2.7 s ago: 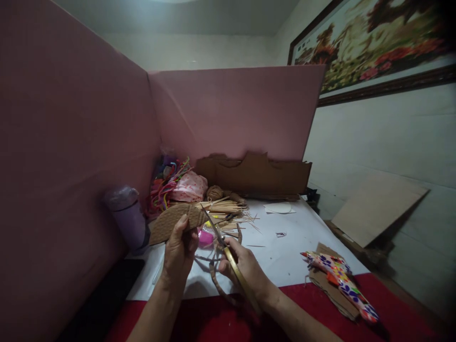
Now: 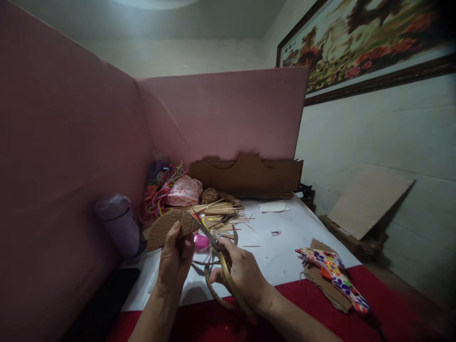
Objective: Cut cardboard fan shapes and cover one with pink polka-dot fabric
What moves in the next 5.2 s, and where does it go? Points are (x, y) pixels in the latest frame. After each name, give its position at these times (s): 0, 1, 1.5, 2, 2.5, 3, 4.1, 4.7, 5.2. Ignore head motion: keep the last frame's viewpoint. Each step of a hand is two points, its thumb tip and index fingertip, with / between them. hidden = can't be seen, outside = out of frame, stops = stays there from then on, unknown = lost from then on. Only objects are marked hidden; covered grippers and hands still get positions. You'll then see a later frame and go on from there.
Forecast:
half-round cardboard fan shape: (170, 226) (172, 226) (167, 227) (169, 225) (176, 227) (176, 229) (176, 228) (197, 231) (241, 213)
gold-handled scissors: (221, 256) (224, 252) (220, 257) (222, 256) (243, 229) (262, 222) (261, 221) (283, 240) (283, 240)
left hand: (181, 224)/(181, 235) (182, 225)/(181, 236) (180, 225)/(178, 238) (182, 225)/(180, 242) (190, 223)/(187, 235) (191, 224)/(189, 233) (192, 224)/(191, 234) (211, 231)/(210, 250) (206, 239)/(203, 240)
right hand: (205, 269)/(216, 252) (209, 267)/(219, 260) (207, 275)/(217, 255) (207, 273)/(219, 263) (240, 236)/(248, 231) (266, 231)/(266, 228) (265, 227)/(263, 230) (216, 237)/(216, 229) (246, 219)/(249, 218)

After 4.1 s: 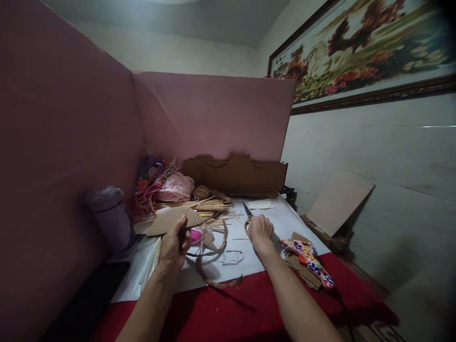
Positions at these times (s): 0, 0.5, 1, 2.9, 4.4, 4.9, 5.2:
half-round cardboard fan shape: (171, 219) (192, 223) (233, 208) (244, 206) (244, 207) (241, 209) (233, 212)
gold-handled scissors: (250, 217) (268, 228) stops
left hand: (188, 216)/(186, 226) (205, 222)/(204, 240) (199, 232)/(196, 234) (241, 192)/(242, 190) (240, 209)/(249, 206) (210, 225)/(219, 222) (166, 220)/(172, 215)
right hand: (253, 222)/(251, 225) (211, 227)/(210, 221) (237, 213)/(240, 213) (247, 210)/(248, 211) (248, 211)/(248, 211) (243, 212)/(246, 214) (237, 214)/(240, 215)

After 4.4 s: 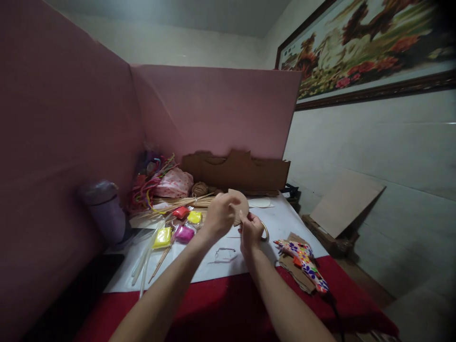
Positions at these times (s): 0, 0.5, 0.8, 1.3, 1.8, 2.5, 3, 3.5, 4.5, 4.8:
half-round cardboard fan shape: (239, 205) (236, 207) (227, 210) (222, 211) (219, 224) (219, 227) stops
magenta clay packet: (185, 233) (185, 233) (185, 233) (185, 233) (185, 233) (186, 236) (195, 235) stops
yellow clay packet: (162, 237) (162, 237) (162, 237) (162, 237) (162, 237) (162, 237) hidden hidden hidden (150, 241)
left hand: (233, 207)/(243, 205) (203, 222)/(213, 219) (160, 215)/(167, 211) (198, 211)/(195, 208) (175, 223)/(172, 226) (174, 241)/(189, 230) (173, 227)/(180, 224) unknown
right hand: (243, 209)/(243, 210) (238, 210)/(242, 213) (231, 213)/(235, 213) (228, 215)/(228, 217) (228, 224)/(228, 222) (229, 227)/(231, 224) (229, 228)/(231, 223) (228, 228)/(230, 226) stops

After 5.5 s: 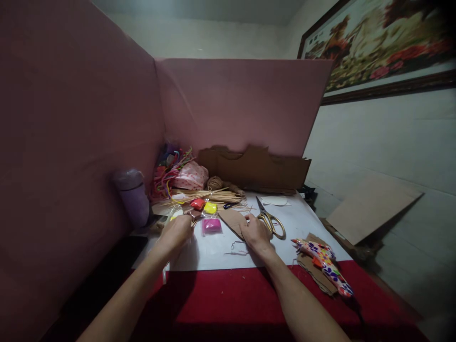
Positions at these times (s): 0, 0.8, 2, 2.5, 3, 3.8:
half-round cardboard fan shape: (233, 220) (243, 211) (228, 230) (224, 230) stops
yellow clay packet: (175, 218) (169, 227) stops
left hand: (190, 226)/(192, 228) (204, 222)/(204, 217) (205, 225)/(209, 222) (207, 224)/(209, 225) (208, 224)/(209, 219) (190, 210)/(188, 199)
right hand: (244, 222)/(244, 220) (252, 215)/(250, 212) (239, 223)/(240, 220) (233, 223)/(234, 223) (199, 205)/(197, 209) (178, 187)/(173, 187)

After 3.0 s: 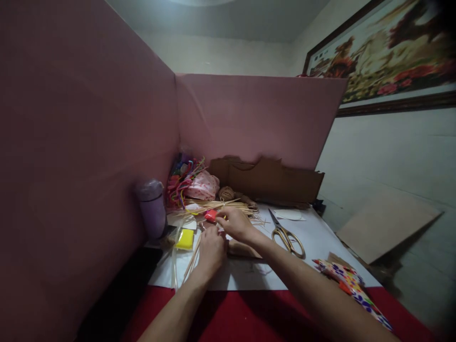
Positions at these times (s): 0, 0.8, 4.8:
half-round cardboard fan shape: (242, 248) (242, 248) (231, 249)
pink polka-dot fabric: (202, 186) (202, 185) (327, 152)
left hand: (224, 238)/(225, 232) (205, 221)/(203, 210) (224, 260)/(229, 236)
right hand: (217, 218)/(215, 222) (193, 197)/(188, 196) outside

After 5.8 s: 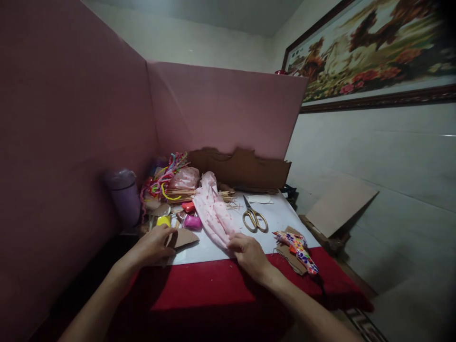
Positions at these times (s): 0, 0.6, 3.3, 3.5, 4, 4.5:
pink polka-dot fabric: (214, 214) (219, 219) (211, 249) (219, 238) (226, 238) (232, 233)
left hand: (173, 251)/(178, 237) (217, 230)/(217, 233) (187, 202)/(187, 203) (183, 197)/(183, 196) (221, 198)/(231, 185) (215, 178)/(213, 177)
right hand: (235, 248)/(227, 253) (235, 256)/(230, 256) (208, 203)/(210, 203) (233, 188)/(230, 187) (244, 181)/(238, 182) (237, 179)/(241, 182)

